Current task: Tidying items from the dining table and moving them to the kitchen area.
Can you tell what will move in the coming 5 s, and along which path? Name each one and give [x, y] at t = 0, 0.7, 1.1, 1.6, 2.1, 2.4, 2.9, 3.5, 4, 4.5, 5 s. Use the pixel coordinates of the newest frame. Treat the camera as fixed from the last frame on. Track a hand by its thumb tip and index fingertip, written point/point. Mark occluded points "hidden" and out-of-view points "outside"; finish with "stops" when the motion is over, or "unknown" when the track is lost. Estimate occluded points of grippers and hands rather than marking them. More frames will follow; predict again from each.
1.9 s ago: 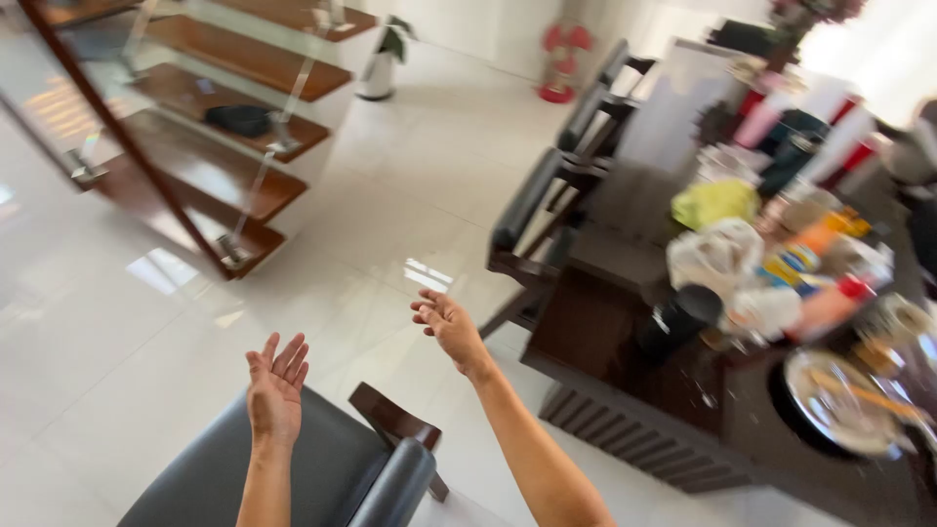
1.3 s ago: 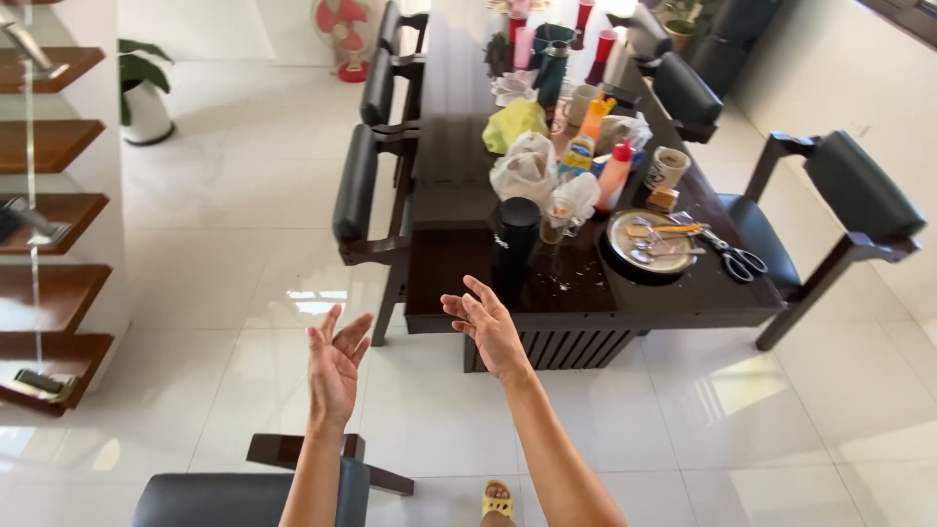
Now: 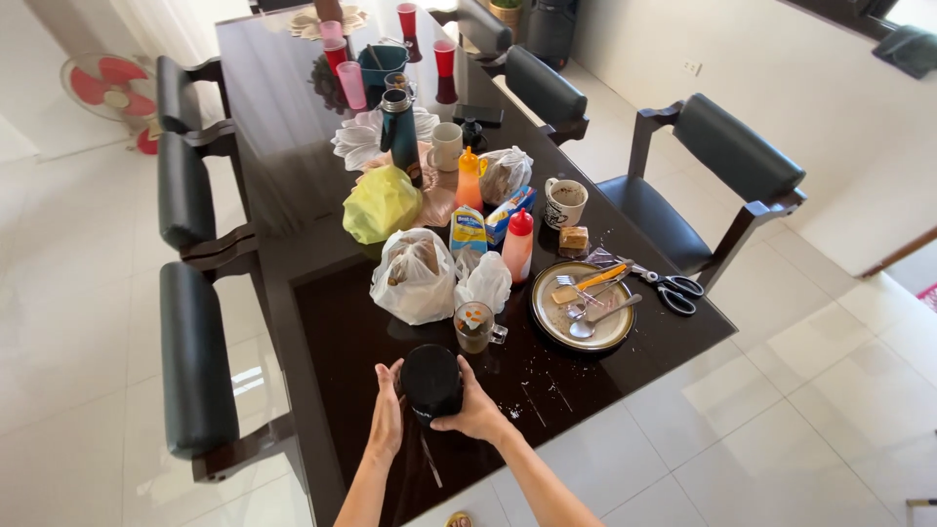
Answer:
black sugar canister: [432, 385] [444, 346] [570, 309] [824, 318] outside outside outside outside outside outside outside
left hand: [376, 364]/[400, 356] [396, 307]/[432, 312] [590, 329]/[552, 252] [891, 325]/[846, 256] outside outside outside outside outside outside outside
right hand: [433, 427]/[460, 353] [431, 381]/[471, 317] [560, 343]/[593, 291] [814, 349]/[852, 303] outside outside outside outside outside outside outside

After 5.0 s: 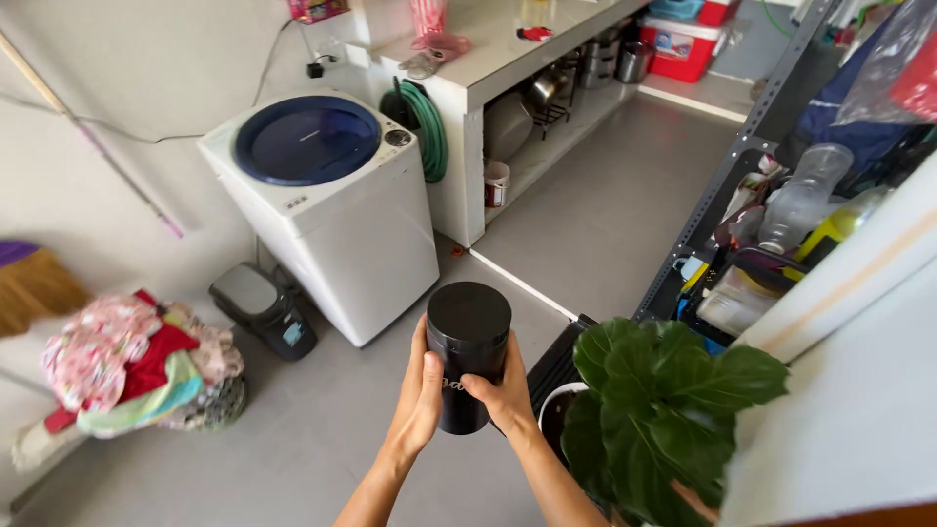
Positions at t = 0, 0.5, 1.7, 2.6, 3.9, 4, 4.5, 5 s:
black sugar canister: [467, 356] [470, 179] [628, 30] [815, 1] [933, 33] [932, 31] [926, 7] hidden
left hand: [429, 355]/[424, 318] [448, 166]/[455, 165] [614, 16]/[632, 35] [791, 18]/[807, 32] [917, 62]/[930, 88] [919, 60]/[923, 90] [845, 39]/[872, 62] [745, 56]/[751, 86]
right hand: [461, 383]/[479, 329] [468, 200]/[492, 184] [619, 52]/[648, 59] [791, 36]/[828, 47] outside outside [850, 40]/[863, 40] [679, 80]/[689, 89]

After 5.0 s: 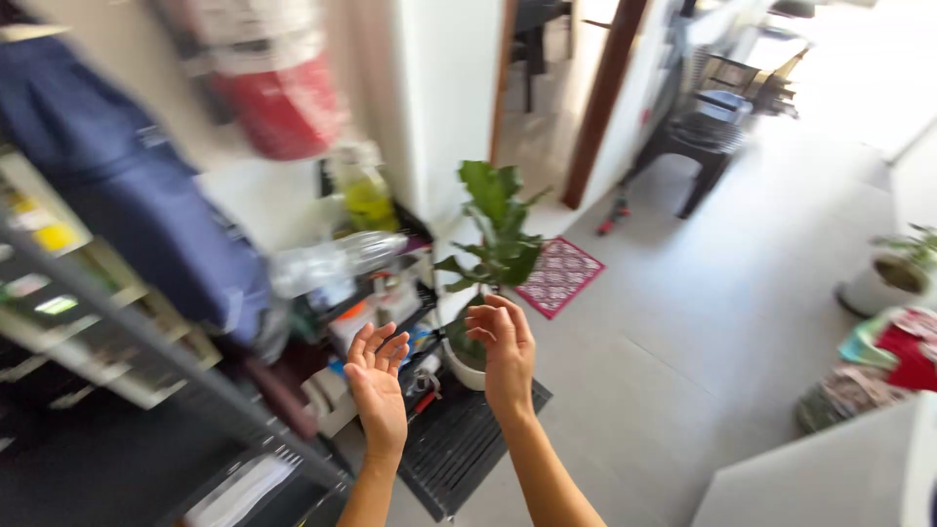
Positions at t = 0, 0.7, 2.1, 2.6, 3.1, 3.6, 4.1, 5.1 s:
left hand: [348, 367]/[371, 324] [575, 191]/[579, 184] [580, 41]/[575, 48] [541, 17]/[539, 19] outside outside outside outside
right hand: [499, 310]/[487, 298] [735, 214]/[711, 207] [655, 37]/[636, 42] [608, 8]/[593, 14] outside outside outside outside

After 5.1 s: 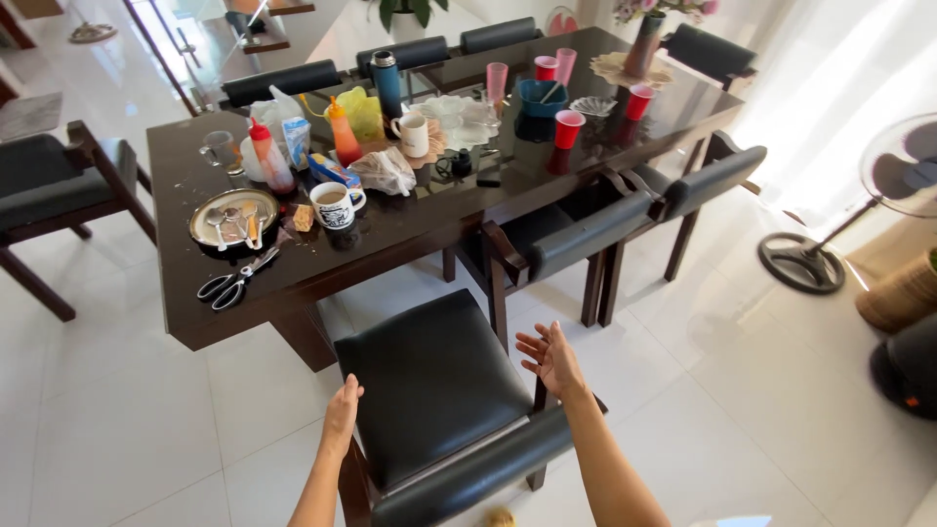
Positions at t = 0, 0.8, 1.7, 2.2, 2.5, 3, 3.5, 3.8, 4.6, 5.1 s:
dark wooden armchair with black padding: [436, 403] [422, 387] [425, 439] [462, 464] [532, 476] outside outside outside outside outside
left hand: [350, 376]/[355, 378] [350, 431]/[336, 441] [314, 505]/[307, 499] [340, 505]/[339, 491] [413, 463]/[415, 453] [546, 457]/[548, 451] [611, 479]/[615, 469] [618, 474]/[621, 466] [623, 470]/[625, 456] [622, 494]/[625, 474]
right hand: [555, 322]/[533, 323] [519, 354]/[523, 354] [540, 441]/[541, 438] [594, 526]/[596, 522] outside outside outside outside outside outside

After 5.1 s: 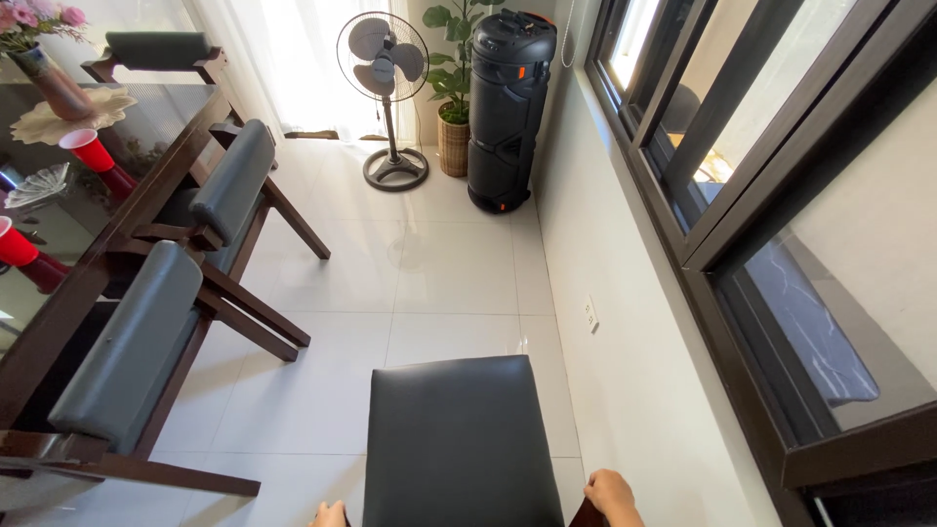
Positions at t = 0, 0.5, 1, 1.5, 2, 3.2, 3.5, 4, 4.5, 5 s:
dark wooden armchair with black padding: [460, 451] [502, 471] [518, 489] [507, 526] [507, 526] hidden hidden hidden hidden hidden
left hand: [361, 523]/[352, 502] outside/[381, 518] outside [339, 502]/[335, 502] outside outside outside outside [32, 438]/outside [57, 448]/[6, 500]
right hand: [586, 483]/[588, 483] [632, 492]/[628, 493] outside [584, 461]/[588, 459] [285, 443]/[275, 447] [79, 270]/[66, 282] [74, 237]/[68, 247] [110, 264]/[116, 269] [133, 263]/[137, 244] [133, 257]/[136, 237]

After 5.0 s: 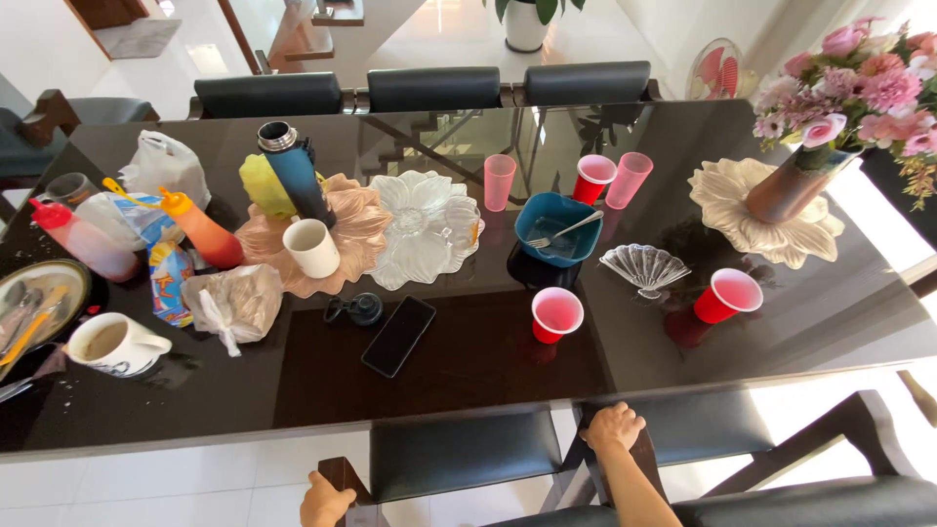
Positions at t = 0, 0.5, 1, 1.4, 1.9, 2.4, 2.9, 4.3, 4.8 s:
dark wooden armchair with black padding: [466, 461] [449, 469] [445, 493] [421, 500] [395, 519] outside outside outside outside
left hand: [354, 494]/[311, 473] [331, 516]/[292, 476] outside/[314, 513] outside outside/[252, 512] outside outside outside outside
right hand: [581, 436]/[610, 419] [570, 462]/[579, 418] [563, 483]/[572, 470] [548, 513]/[552, 503] outside outside outside outside outside

